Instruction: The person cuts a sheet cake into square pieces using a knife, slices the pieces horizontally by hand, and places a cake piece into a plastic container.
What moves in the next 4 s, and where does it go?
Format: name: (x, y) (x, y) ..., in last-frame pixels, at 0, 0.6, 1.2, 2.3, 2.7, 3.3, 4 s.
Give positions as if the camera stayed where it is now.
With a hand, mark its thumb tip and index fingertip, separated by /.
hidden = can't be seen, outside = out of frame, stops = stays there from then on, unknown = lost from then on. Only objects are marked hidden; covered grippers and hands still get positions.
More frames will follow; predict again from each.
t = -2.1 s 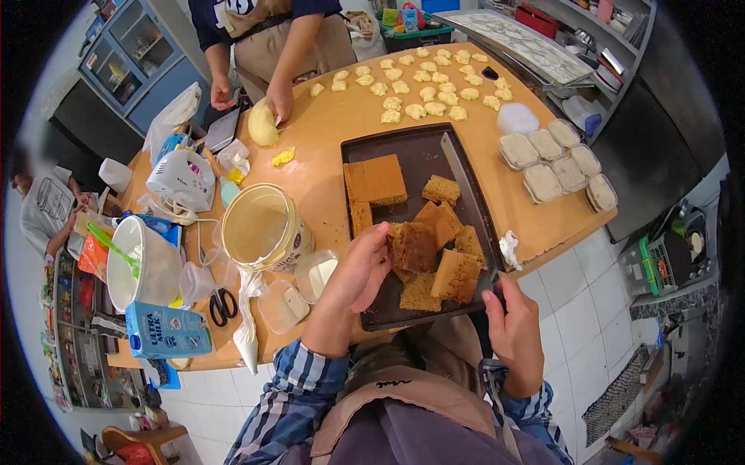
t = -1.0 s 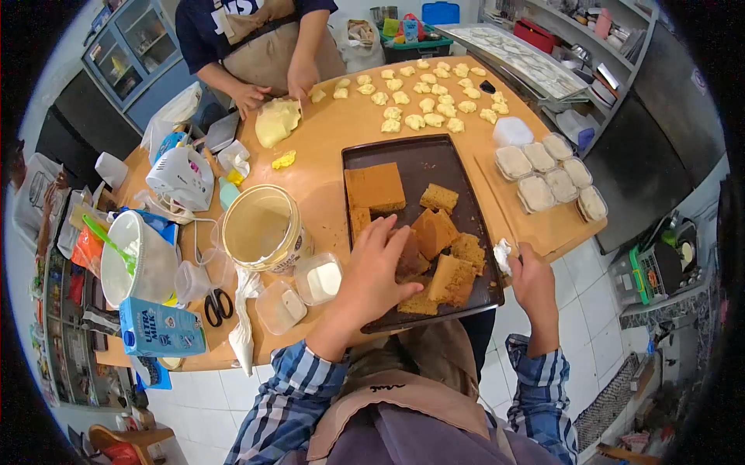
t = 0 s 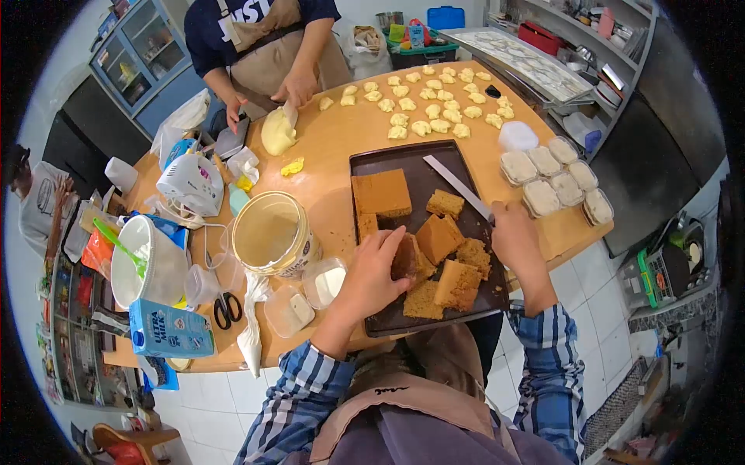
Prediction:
square slice of brown cake: (406, 258) (396, 253) (370, 243) (407, 260) (414, 266) (491, 254) (480, 261)
left hand: (408, 280)/(402, 228) (399, 268)/(397, 236) (351, 232)/(365, 225) (414, 279)/(398, 237) (417, 289)/(389, 248) (381, 244)/(369, 210) (338, 319)/(320, 292)
right hand: (501, 229)/(499, 216) (446, 254)/(447, 230) (450, 264)/(450, 239) (434, 258)/(412, 243) (435, 265)/(419, 248) (512, 262)/(503, 233) (504, 270)/(492, 245)

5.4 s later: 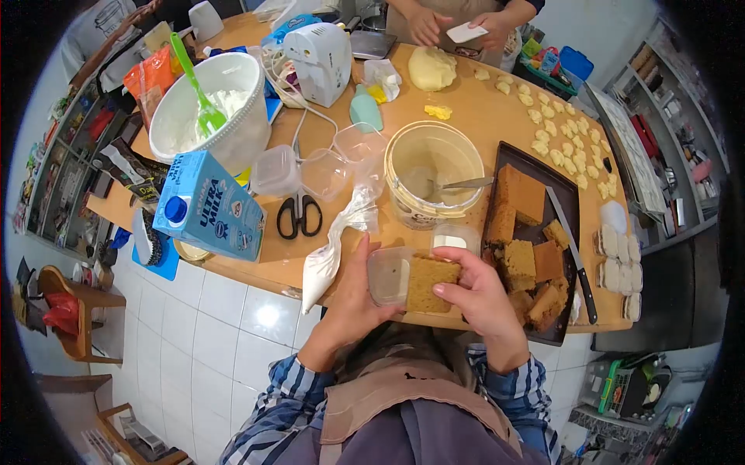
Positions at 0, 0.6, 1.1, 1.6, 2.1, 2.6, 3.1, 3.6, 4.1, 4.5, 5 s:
square slice of brown cake: (432, 285) (398, 277) (390, 279) (387, 279) (391, 284) (391, 282) (395, 282) (391, 277) (386, 279) (395, 286) (396, 289)
left hand: (400, 309)/(366, 233) (402, 314)/(359, 233) (400, 311)/(359, 234) (400, 306)/(375, 237) (406, 307)/(397, 247) (400, 303)/(396, 249) (401, 306)/(400, 253) (402, 314)/(374, 237) (400, 304)/(356, 233) (408, 321)/(366, 234) (375, 310)/(416, 256)
right hand: (434, 287)/(432, 253) (400, 280)/(397, 241) (396, 278)/(396, 240) (401, 283)/(397, 233) (409, 282)/(399, 232) (409, 286)/(403, 243) (419, 291)/(411, 259) (429, 291)/(422, 260) (422, 290)/(425, 261) (431, 298)/(442, 264) (451, 315)/(438, 286)

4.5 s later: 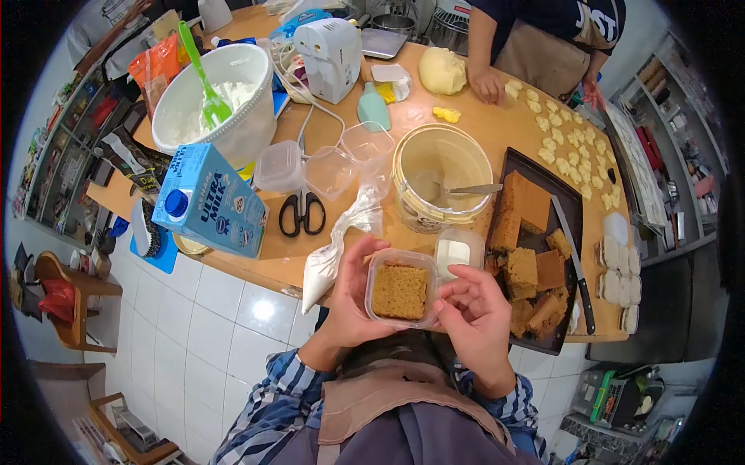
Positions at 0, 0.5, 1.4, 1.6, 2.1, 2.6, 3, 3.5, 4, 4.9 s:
square slice of brown cake: (399, 291) (400, 294) (409, 290) (412, 292) (426, 295) (432, 296) (434, 300) (434, 318) (439, 321) (430, 308)
clear square plastic container: (402, 288) (405, 292) (414, 291) (417, 296) (432, 299) (436, 299) (438, 308) (440, 316) (444, 321) (438, 309)
left hand: (411, 326)/(372, 236) (379, 315)/(422, 261) (356, 258)/(431, 260) (360, 258)/(438, 265) (376, 262)/(449, 274) (388, 263)/(452, 276) (399, 269)/(460, 286) (409, 271)/(463, 288) (409, 272)/(464, 286) (402, 261)/(465, 290)
right hand: (434, 304)/(448, 270) (455, 322)/(444, 294) (443, 330)/(430, 311) (443, 336)/(429, 314) (440, 338)/(424, 310) (444, 347)/(423, 319) (449, 344)/(430, 313) (457, 332)/(452, 293) (472, 329)/(457, 297) (479, 338)/(474, 322)

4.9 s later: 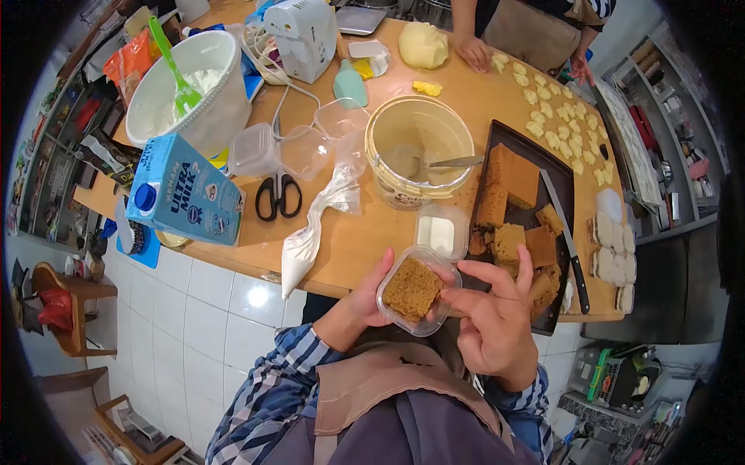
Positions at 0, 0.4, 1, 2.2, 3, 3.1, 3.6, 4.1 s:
square slice of brown cake: (411, 289) (413, 290) (415, 292) (410, 289) (418, 288) (430, 288) (503, 283) (483, 259)
clear square plastic container: (419, 291) (420, 293) (422, 295) (419, 296) (425, 290) (437, 288) (527, 272) (491, 252)
left hand: (379, 241)/(447, 270) (383, 240)/(449, 273) (386, 241)/(448, 276) (384, 240)/(441, 261) (391, 237)/(457, 270) (397, 234)/(463, 265) (459, 296)/(470, 246) (455, 279)/(467, 212)
right hand: (463, 321)/(456, 305) (469, 322)/(458, 305) (460, 325)/(449, 311) (424, 347)/(408, 321) (443, 335)/(482, 259) (424, 349)/(480, 241) (528, 321)/(579, 199) (489, 299)/(545, 194)

